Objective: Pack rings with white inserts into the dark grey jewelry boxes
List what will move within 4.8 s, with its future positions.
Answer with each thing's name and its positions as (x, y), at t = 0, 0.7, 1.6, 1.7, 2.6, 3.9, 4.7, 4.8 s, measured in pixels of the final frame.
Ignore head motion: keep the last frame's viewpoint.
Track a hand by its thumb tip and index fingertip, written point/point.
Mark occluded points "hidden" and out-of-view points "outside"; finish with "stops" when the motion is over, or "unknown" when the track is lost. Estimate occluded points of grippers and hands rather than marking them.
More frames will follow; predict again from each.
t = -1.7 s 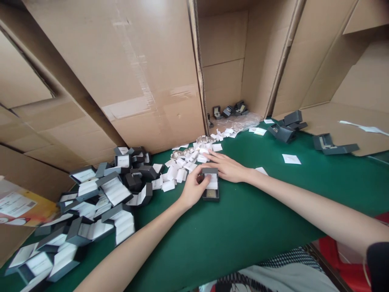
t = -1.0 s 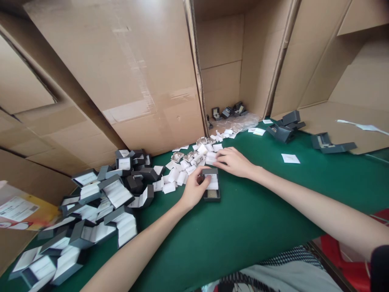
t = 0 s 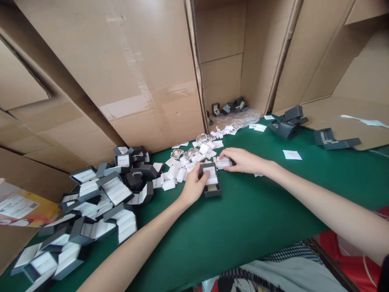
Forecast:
dark grey jewelry box with white lining: (211, 179) (212, 176) (222, 186) (222, 187) (214, 172) (215, 178) (216, 182) (216, 182)
white ring insert with brownish underside: (224, 163) (230, 152) (229, 151) (229, 151) (229, 151) (232, 151) (218, 160) (216, 162)
creased white paper liner: hidden (230, 147) (252, 166) (253, 166) (240, 185) stops
white paper liner: hidden (221, 162) (219, 176) (221, 178) (188, 140) hidden hidden hidden
left hand: (210, 171)/(211, 167) (207, 170)/(202, 156) (218, 183)/(228, 176) (220, 185)/(228, 174) (186, 152)/(183, 136) (210, 173)/(206, 167) (210, 169)/(207, 154) (213, 173)/(209, 153)
right hand: (226, 167)/(222, 161) (234, 155)/(228, 148) (240, 137)/(242, 135) (243, 136)/(245, 134) (230, 157)/(226, 144) (232, 157)/(231, 145) (222, 165)/(219, 159) (220, 167)/(218, 163)

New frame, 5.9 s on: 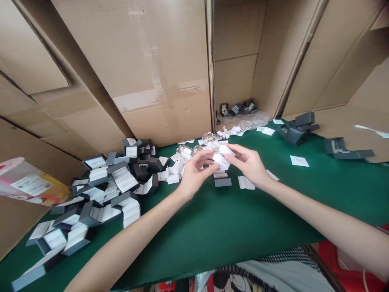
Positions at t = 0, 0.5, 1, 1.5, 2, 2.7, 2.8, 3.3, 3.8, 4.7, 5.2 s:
white ring insert with brownish underside: (222, 159) (217, 159) (220, 157) (218, 158) (221, 162) (221, 167) (222, 165) (231, 168) (235, 172) (233, 176) (231, 177)
left hand: (219, 166)/(216, 154) (217, 167)/(211, 153) (218, 168)/(213, 155) (211, 160)/(212, 152) (216, 163)/(218, 154) (221, 177)/(221, 158) (220, 175)/(220, 155) (217, 171)/(216, 158) (216, 170)/(211, 161) (226, 183)/(216, 169) (226, 186)/(214, 172)
right hand: (226, 157)/(223, 147) (220, 168)/(215, 154) (221, 166)/(220, 151) (226, 164)/(222, 155) (226, 171)/(222, 158) (223, 175)/(218, 162) (225, 173)/(218, 161) (235, 174)/(225, 168) (239, 176)/(232, 173) (234, 180)/(230, 177) (231, 182)/(226, 176)

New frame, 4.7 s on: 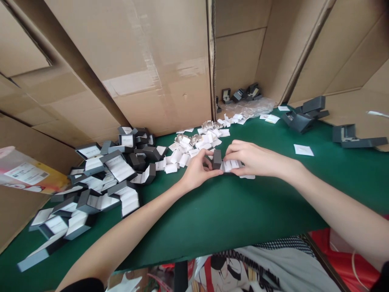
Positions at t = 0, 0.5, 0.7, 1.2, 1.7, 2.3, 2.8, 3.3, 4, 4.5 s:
white ring insert with brownish underside: (232, 165) (230, 166) (229, 166) (228, 165) (225, 162) stops
left hand: (224, 173)/(215, 158) (224, 175)/(212, 161) (224, 175)/(212, 162) (224, 175)/(210, 162) (220, 171)/(207, 160) (220, 171)/(207, 161) (220, 171)/(208, 160) (219, 172)/(216, 158) (218, 171)/(217, 157) (219, 170)/(215, 153)
right hand: (233, 169)/(229, 167) (229, 171)/(225, 166) (229, 171)/(223, 165) (228, 173)/(221, 164) (229, 171)/(218, 153) (226, 162)/(228, 160) (228, 164)/(228, 163) (228, 164)/(225, 159) (225, 161)/(223, 162) (222, 158)/(215, 157)

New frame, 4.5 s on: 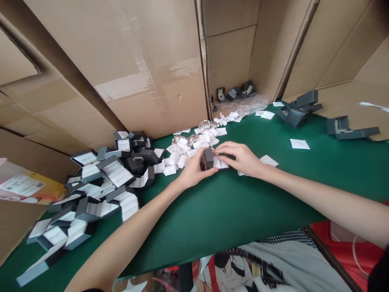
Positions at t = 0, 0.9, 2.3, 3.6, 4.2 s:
dark grey jewelry box with white lining: (211, 160) (213, 160) (211, 153) (210, 152) (216, 155)
white ring insert with brownish underside: (221, 163) (222, 164) (212, 162) (211, 161) (216, 165)
left hand: (218, 169)/(213, 153) (219, 170)/(214, 153) (211, 154)/(213, 158) (210, 161)/(213, 161) (213, 157)/(213, 163)
right hand: (220, 157)/(213, 156) (216, 156)/(218, 158) (212, 157)/(213, 163) (211, 157)/(213, 160) (213, 159)/(212, 156)

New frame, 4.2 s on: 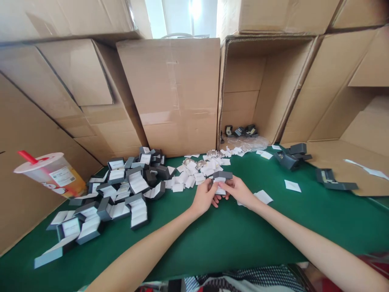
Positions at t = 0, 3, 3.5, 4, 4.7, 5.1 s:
dark grey jewelry box with bare interior: hidden (224, 124) (233, 121) (236, 183) (213, 189) (220, 194)
right hand: (219, 184)/(217, 181) (225, 137)/(223, 138) (228, 132)/(228, 133) (238, 184)/(236, 187) (220, 176)/(218, 179) (221, 176)/(217, 177)

